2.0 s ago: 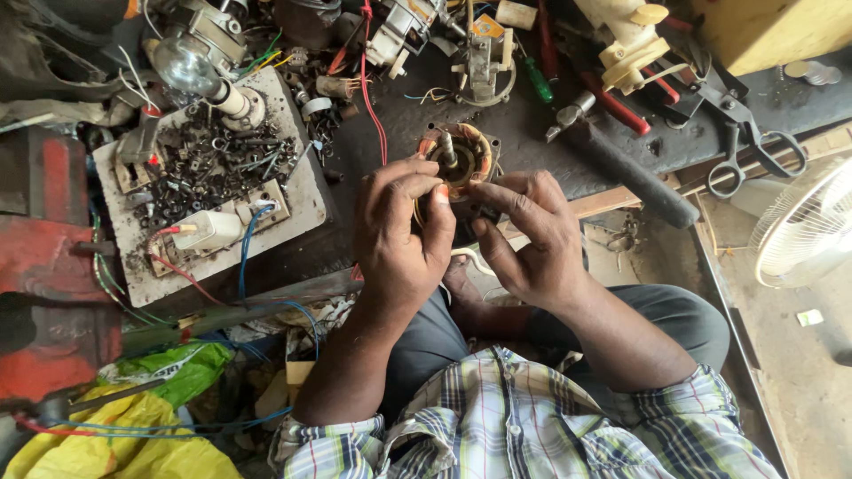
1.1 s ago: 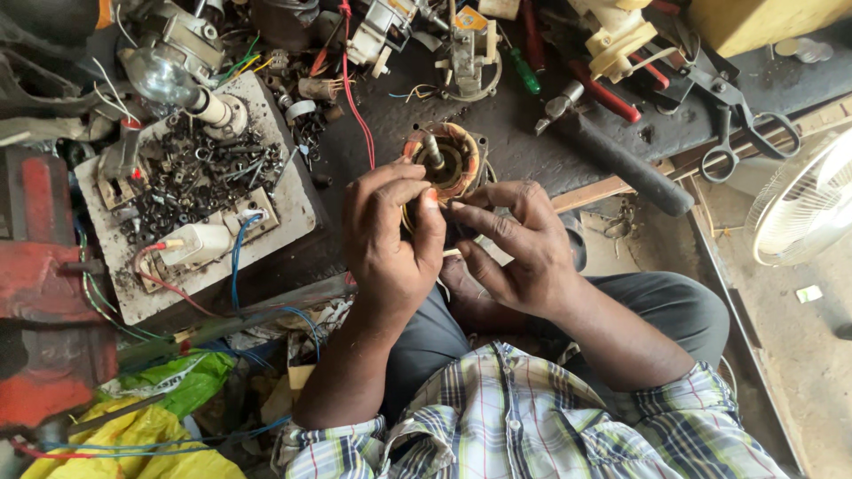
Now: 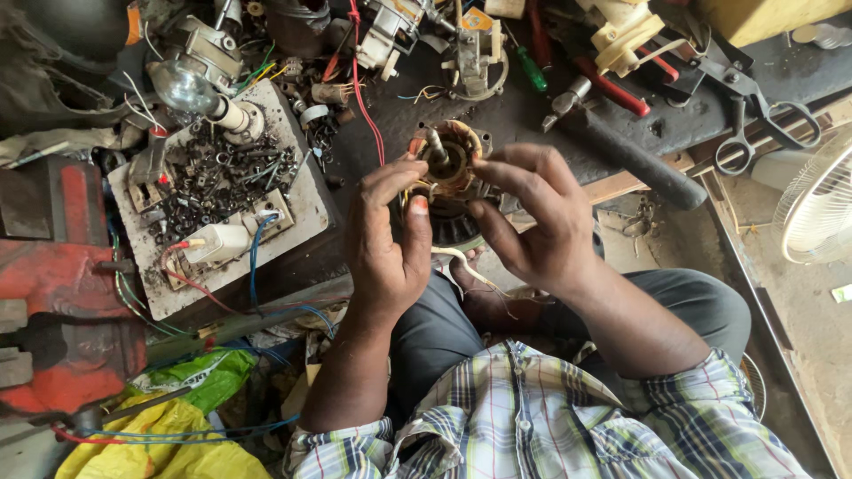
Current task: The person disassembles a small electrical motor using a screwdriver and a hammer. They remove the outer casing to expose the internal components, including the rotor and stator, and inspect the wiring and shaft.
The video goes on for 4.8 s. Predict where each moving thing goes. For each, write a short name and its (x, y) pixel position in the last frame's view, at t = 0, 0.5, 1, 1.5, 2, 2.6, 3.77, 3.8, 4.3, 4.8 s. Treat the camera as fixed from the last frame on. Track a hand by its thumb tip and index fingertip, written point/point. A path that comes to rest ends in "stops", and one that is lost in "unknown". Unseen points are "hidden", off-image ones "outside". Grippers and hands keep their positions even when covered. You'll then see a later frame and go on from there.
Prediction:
small electric motor with copper windings and shaft: (446, 162) (437, 162) (438, 169) (447, 168) (448, 184) (449, 191) (451, 175) stops
left hand: (420, 197)/(415, 171) (407, 205)/(406, 180) (404, 199)/(406, 184) (407, 210)/(406, 189) (424, 231)/(404, 184) (470, 237)/(403, 176) (412, 176)/(414, 156) (414, 175)/(415, 157) (409, 176)/(409, 174) (412, 180)/(410, 170)
right hand: (472, 208)/(476, 166) (453, 198)/(452, 182) (467, 209)/(457, 185) (463, 214)/(456, 198) (463, 246)/(465, 216) (461, 286)/(461, 273) (473, 284)/(461, 268) stops

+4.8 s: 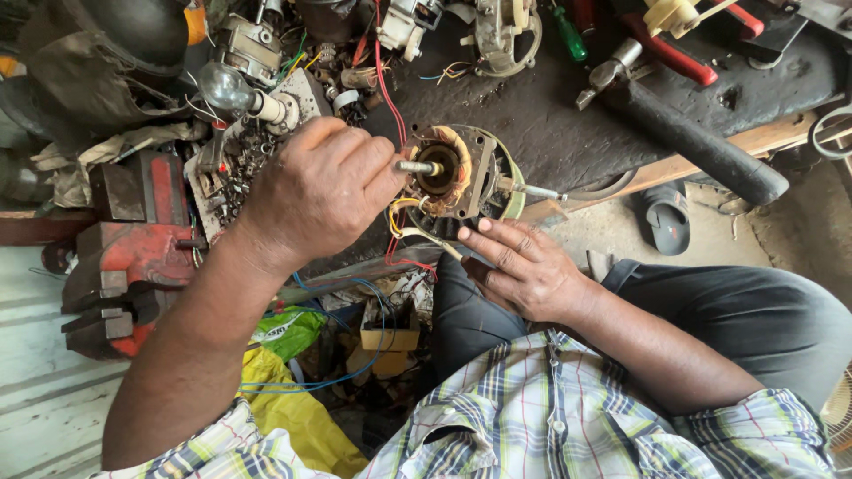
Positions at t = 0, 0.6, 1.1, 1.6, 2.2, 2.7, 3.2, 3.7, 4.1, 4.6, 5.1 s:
left hand: (391, 184)/(390, 174) (388, 173)/(390, 156) (391, 176)/(395, 157) (392, 177)/(389, 165) (382, 179)/(377, 172) (379, 167)/(380, 169) (374, 166)/(381, 168) (361, 159)/(370, 159) (377, 183)/(389, 173) (408, 180)/(411, 165) (414, 208)/(405, 180)
right hand: (477, 274)/(471, 263) (480, 277)/(471, 267) (482, 279)/(468, 265) (478, 275)/(469, 264) (477, 274)/(469, 264) (478, 277)/(469, 263) (476, 274)/(469, 262) (476, 275)/(468, 263) (475, 274)/(473, 263) (475, 274)/(476, 265) (478, 269)/(488, 236)

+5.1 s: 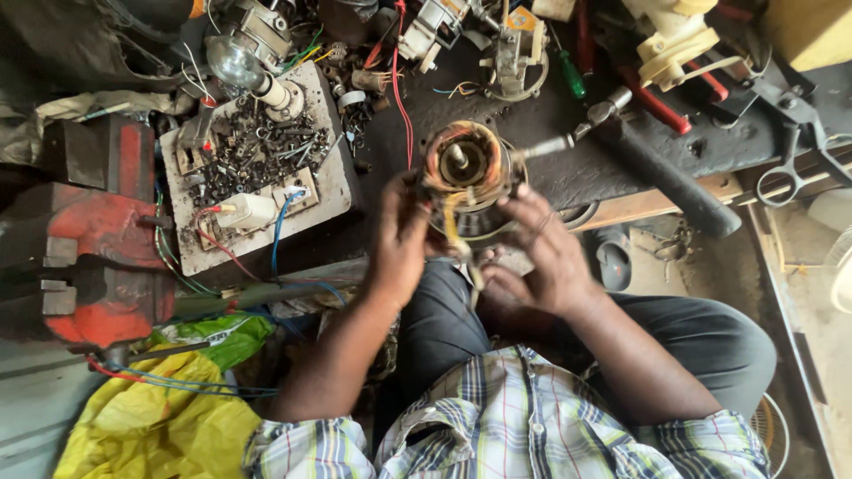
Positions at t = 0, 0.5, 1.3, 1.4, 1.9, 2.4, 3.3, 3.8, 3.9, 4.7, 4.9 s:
small electric motor with copper windings and shaft: (465, 166) (474, 163) (493, 176) (504, 176) (524, 195) (527, 190) (521, 178) (517, 185) (516, 183) (508, 176) (508, 173)
left hand: (427, 204)/(419, 176) (459, 225)/(395, 130) (513, 215)/(459, 134) (523, 223)/(469, 137) (524, 221)/(514, 167) (505, 241)/(516, 167) (502, 229)/(494, 178) (491, 233)/(489, 193) (490, 232)/(486, 189) (483, 215)/(469, 176) (482, 214)/(470, 173)
right hand: (486, 269)/(501, 237) (494, 244)/(533, 177) (500, 270)/(551, 176) (506, 278)/(563, 180) (515, 267)/(560, 181) (539, 251)/(581, 187) (522, 266)/(539, 240) (517, 260)/(535, 239) (513, 259)/(528, 236) (505, 249)/(514, 229) (505, 248)/(514, 231)

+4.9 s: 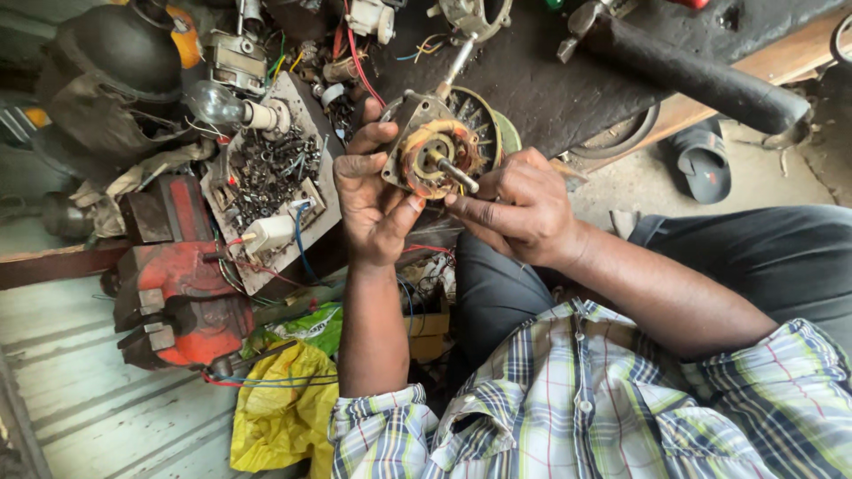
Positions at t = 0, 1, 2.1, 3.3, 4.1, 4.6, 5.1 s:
left hand: (419, 197)/(385, 164) (422, 201)/(392, 165) (422, 195)/(388, 163) (423, 198)/(390, 167) (416, 201)/(386, 168) (413, 204)/(375, 156) (448, 213)/(424, 204)
right hand: (459, 222)/(452, 205) (462, 232)/(464, 208) (452, 217)/(456, 182) (464, 224)/(446, 207) (470, 224)/(475, 201) (475, 213)/(492, 195) (479, 210)/(495, 184)

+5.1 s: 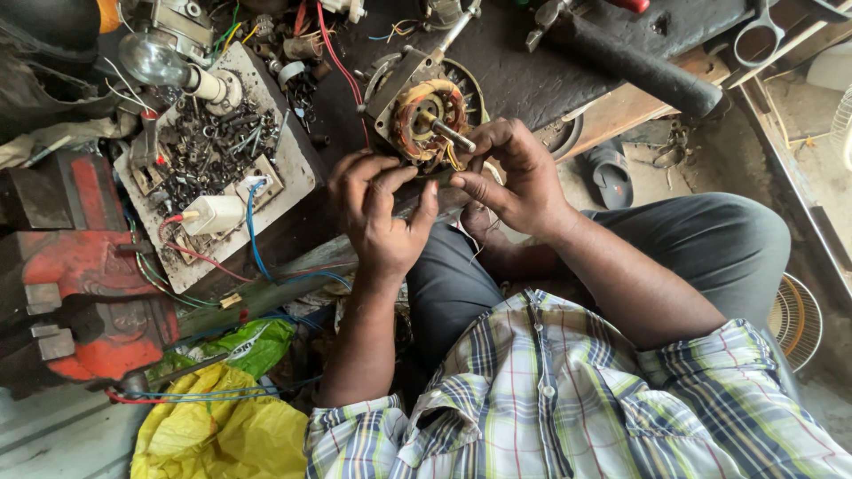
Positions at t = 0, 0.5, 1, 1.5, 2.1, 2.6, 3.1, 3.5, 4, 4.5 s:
left hand: (432, 181)/(409, 171) (432, 177)/(415, 175) (434, 180)/(419, 177) (436, 179)/(425, 176) (442, 187)/(431, 183) (426, 188)/(415, 180) (426, 176)/(407, 164) (426, 171)/(403, 157) (397, 133)/(390, 80) (381, 126)/(388, 82)
right hand: (459, 182)/(477, 154) (458, 185)/(476, 155) (460, 183)/(479, 153) (460, 187)/(479, 158) (459, 187)/(482, 157) (463, 188)/(487, 158) (464, 191)/(486, 156) (466, 191)/(486, 158) (468, 187)/(487, 157) (481, 214)/(477, 173)

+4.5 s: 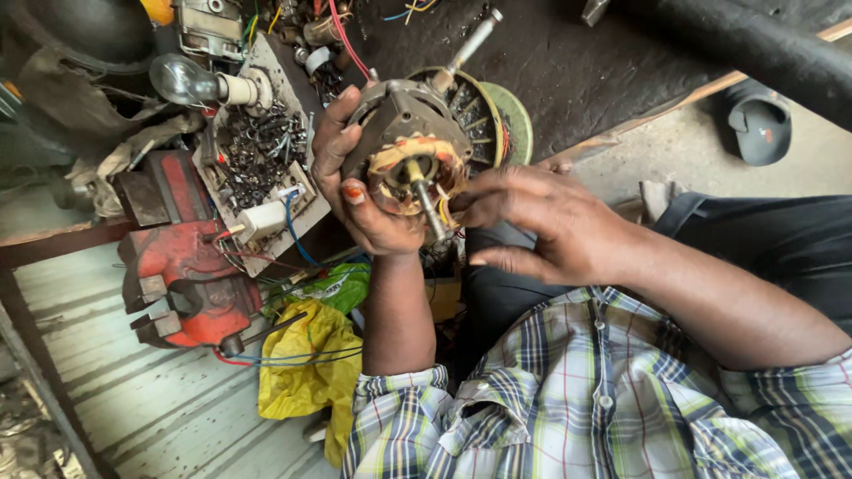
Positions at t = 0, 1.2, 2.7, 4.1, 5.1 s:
small electric motor with copper windings and shaft: (410, 149) (404, 151) (412, 162) (404, 169) (414, 168)
left hand: (347, 189)/(356, 128) (352, 192)/(355, 128) (355, 201)/(357, 136) (359, 200)/(358, 145) (362, 201)/(368, 139)
right hand: (479, 264)/(472, 221) (436, 259)/(420, 201) (456, 268)/(425, 238) (408, 297)/(385, 213) (417, 290)/(397, 211)

